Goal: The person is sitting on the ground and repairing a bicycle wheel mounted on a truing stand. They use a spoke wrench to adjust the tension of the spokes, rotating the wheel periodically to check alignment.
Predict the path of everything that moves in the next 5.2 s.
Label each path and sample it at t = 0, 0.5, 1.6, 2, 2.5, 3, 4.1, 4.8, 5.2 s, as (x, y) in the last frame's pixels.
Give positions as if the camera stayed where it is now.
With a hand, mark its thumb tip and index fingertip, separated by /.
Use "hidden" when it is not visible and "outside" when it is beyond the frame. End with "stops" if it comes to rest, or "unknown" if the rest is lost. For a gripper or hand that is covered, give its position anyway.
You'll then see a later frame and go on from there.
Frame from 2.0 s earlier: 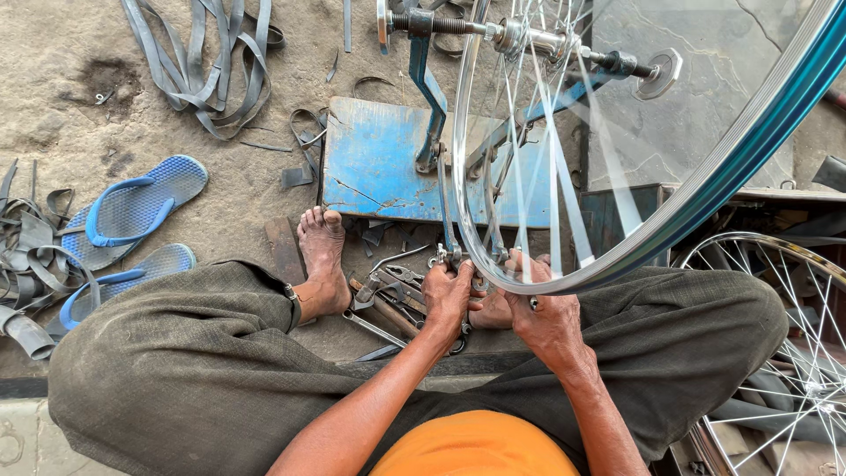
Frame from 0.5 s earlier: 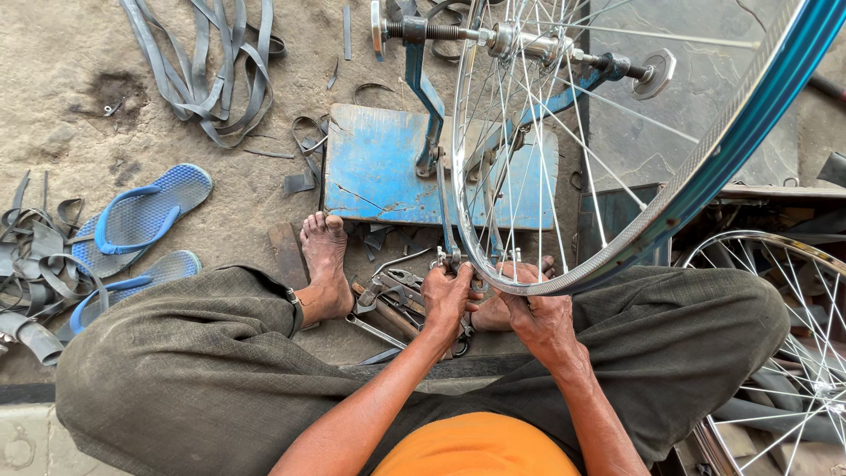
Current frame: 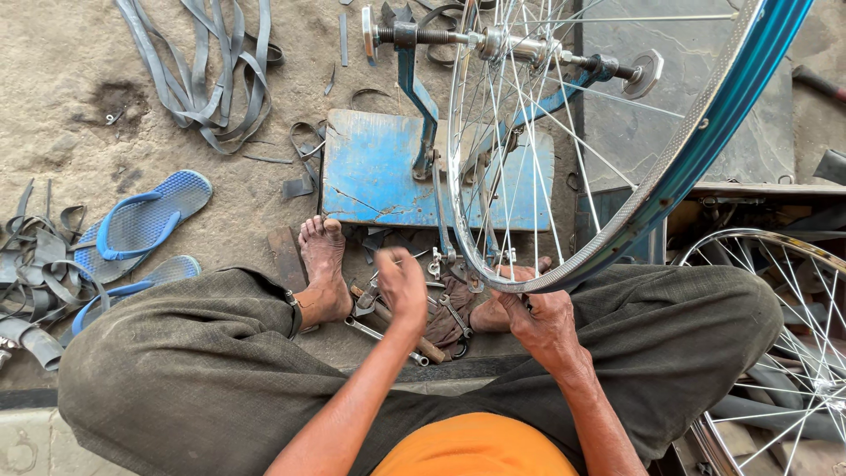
small metal spoke wrench: (526, 301) hidden (498, 240) (499, 240) (490, 248) (487, 256) (495, 264) (493, 261) (487, 251)
left hand: (407, 255)/(405, 255) (510, 208)/(482, 186) (513, 215)/(505, 217) (512, 212)/(506, 220) (486, 195)/(498, 210) (493, 235)/(489, 250) (503, 256)/(505, 254) (507, 258)/(480, 255) (502, 253)/(476, 245)
right hand: (497, 290)/(499, 271) (526, 286)/(530, 258) (519, 241)/(517, 223) (518, 237)/(519, 220) (496, 260)/(502, 234) (495, 258)/(495, 243) (517, 269)/(516, 254) (505, 273)/(504, 256) (483, 262)/(487, 238)

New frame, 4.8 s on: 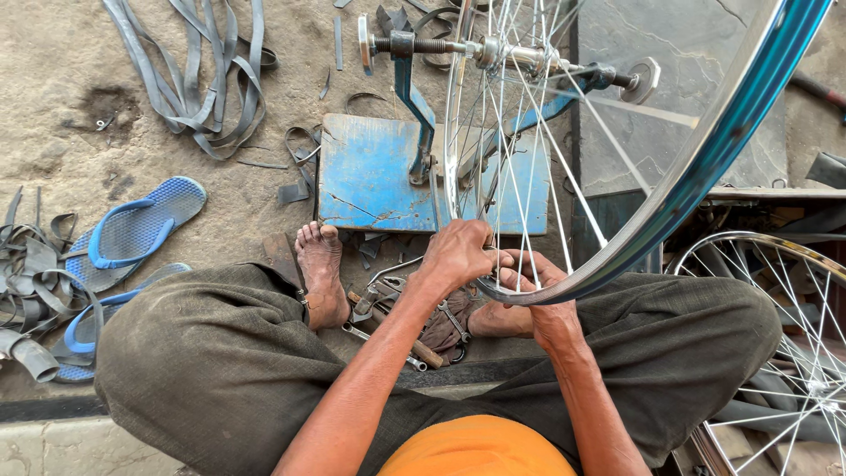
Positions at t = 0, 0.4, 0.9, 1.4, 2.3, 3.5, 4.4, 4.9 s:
small metal spoke wrench: (492, 262) (485, 252) (501, 258) (485, 262) (489, 253) (479, 249) (482, 265) (480, 259)
left hand: (506, 259)/(478, 256) (501, 254)/(475, 247) (491, 204)/(493, 220) (493, 248)/(493, 244) (493, 236)/(479, 239) (479, 222)/(474, 225) (493, 259)/(499, 242) (489, 261)/(477, 250)
right hand: (505, 273)/(503, 257) (482, 263)/(486, 240) (511, 261)/(511, 249) (502, 258)/(499, 241) (490, 254)/(489, 233) (492, 258)/(495, 243) (487, 265)/(491, 252) (505, 263)/(505, 255)

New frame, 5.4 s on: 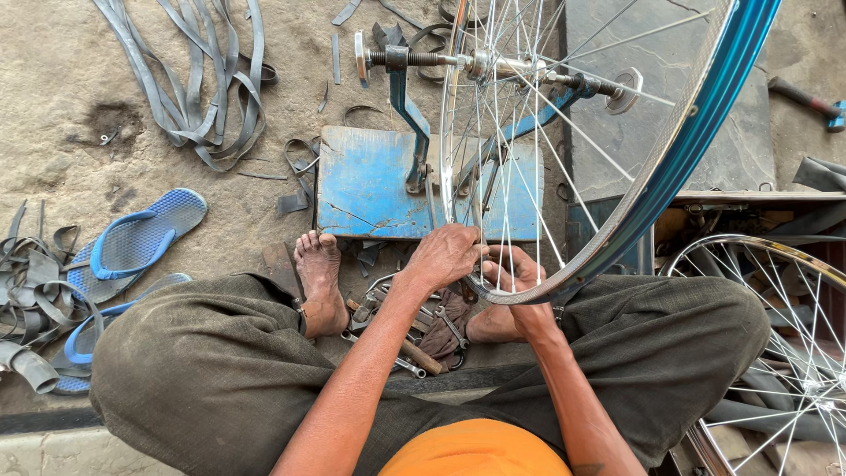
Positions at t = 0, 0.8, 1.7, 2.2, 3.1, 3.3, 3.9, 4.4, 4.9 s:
left hand: (485, 249)/(468, 249) (481, 234)/(479, 228) (425, 230)/(432, 247) (417, 255)/(431, 248) (394, 213)/(422, 222) (400, 198)/(412, 216) (387, 190)/(416, 205) (406, 197)/(423, 223) (396, 195)/(421, 203)
right hand: (484, 266)/(484, 254) (484, 264)/(483, 254) (684, 226)/(648, 204) (502, 303)/(499, 275) (491, 318)/(483, 299) (490, 318)/(484, 299) (492, 319)/(481, 294) stops

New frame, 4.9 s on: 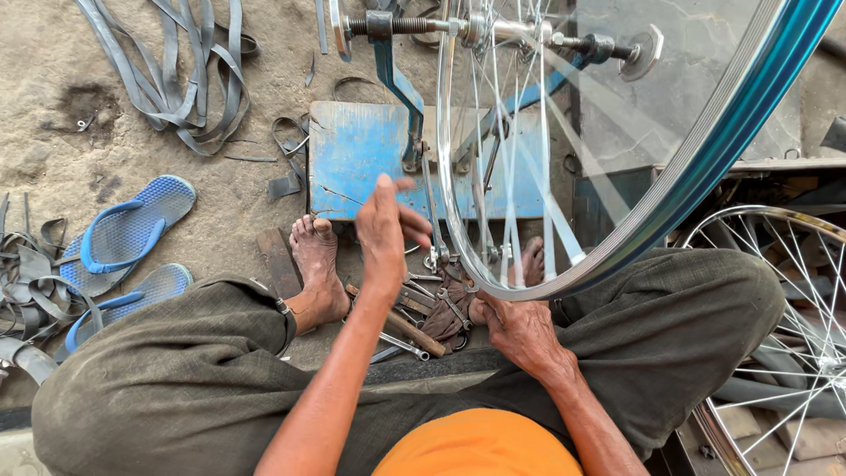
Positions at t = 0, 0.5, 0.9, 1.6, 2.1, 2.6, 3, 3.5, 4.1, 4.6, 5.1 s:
blue-rimmed bicycle wheel: (510, 32) (510, 39) (506, 36) (497, 46) (508, 32) (507, 38) (505, 40) (506, 37) (502, 36) (489, 40) (483, 40)
left hand: (382, 188)/(412, 193) (380, 185)/(397, 192) (443, 215)/(418, 217) (436, 219)/(430, 240) (438, 219)/(434, 245) (440, 220)/(434, 242) (439, 221)/(431, 235) (438, 220)/(423, 224) stops
right hand: (487, 312)/(478, 285) (484, 311)/(477, 282) (505, 306)/(502, 289) (798, 285)/(780, 199) (487, 337)/(479, 318) (488, 327)/(480, 306) (488, 327)/(480, 305) (500, 319)/(499, 302) (557, 291)/(547, 279) (694, 310)/(662, 269) (718, 292)/(715, 221)

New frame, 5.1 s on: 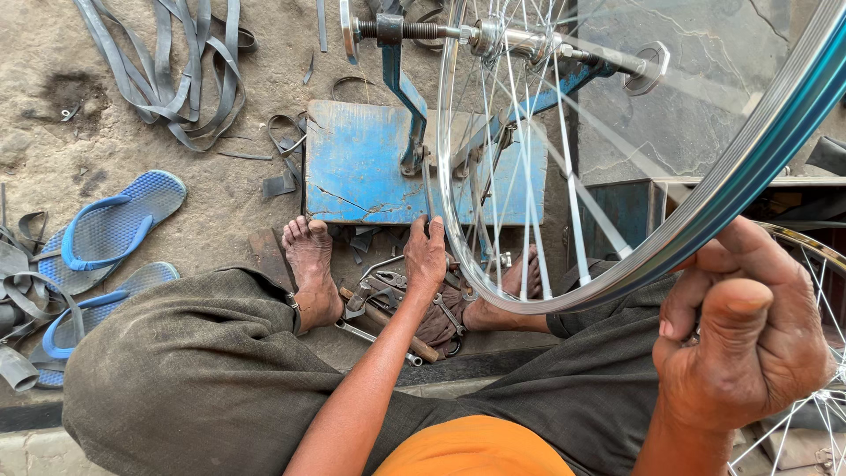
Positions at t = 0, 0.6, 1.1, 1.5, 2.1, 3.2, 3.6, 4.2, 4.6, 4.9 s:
left hand: (437, 220)/(423, 219) (440, 221)/(428, 219) (439, 220)/(424, 218) (436, 221)/(430, 227) (430, 218)/(435, 254) (429, 217)/(435, 247) (429, 213)/(430, 235) stops
right hand: (736, 281)/(728, 220) (523, 311)/(514, 282) (498, 316)/(505, 314) (499, 317)/(503, 310) (622, 318)/(635, 279) (500, 309)/(502, 284) (521, 315)/(533, 277) (506, 311)/(507, 289) (496, 321)/(498, 312) (490, 322)/(491, 311)

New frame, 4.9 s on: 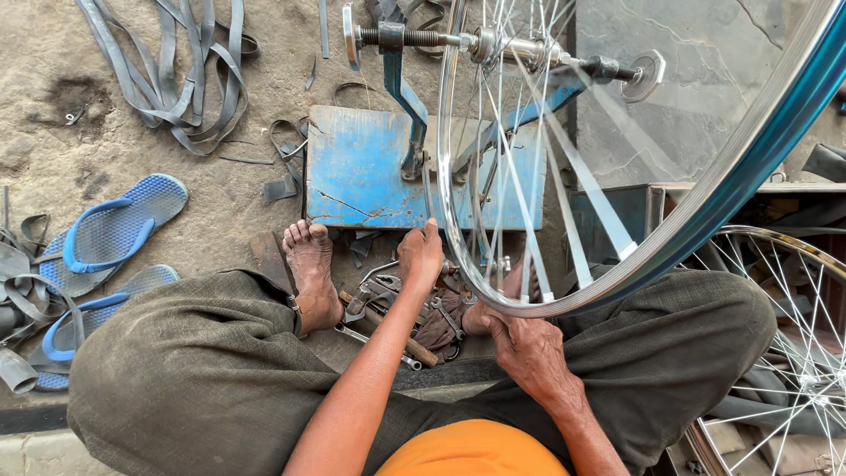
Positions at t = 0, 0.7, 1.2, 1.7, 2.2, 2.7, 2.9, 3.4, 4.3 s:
left hand: (431, 220)/(430, 241) (431, 219)/(431, 241) (430, 219)/(431, 242) (430, 218)/(429, 238) (431, 218)/(430, 240) (431, 219)/(431, 241) (431, 218)/(430, 241) (430, 218)/(430, 241) (436, 186)/(425, 184)
right hand: (489, 321)/(490, 310) (502, 312)/(511, 279) (505, 312)/(500, 287) (497, 306)/(503, 276) (493, 306)/(499, 275) (486, 297)/(486, 275) (488, 299)/(486, 277) (586, 304)/(594, 279) (578, 295)/(559, 292)

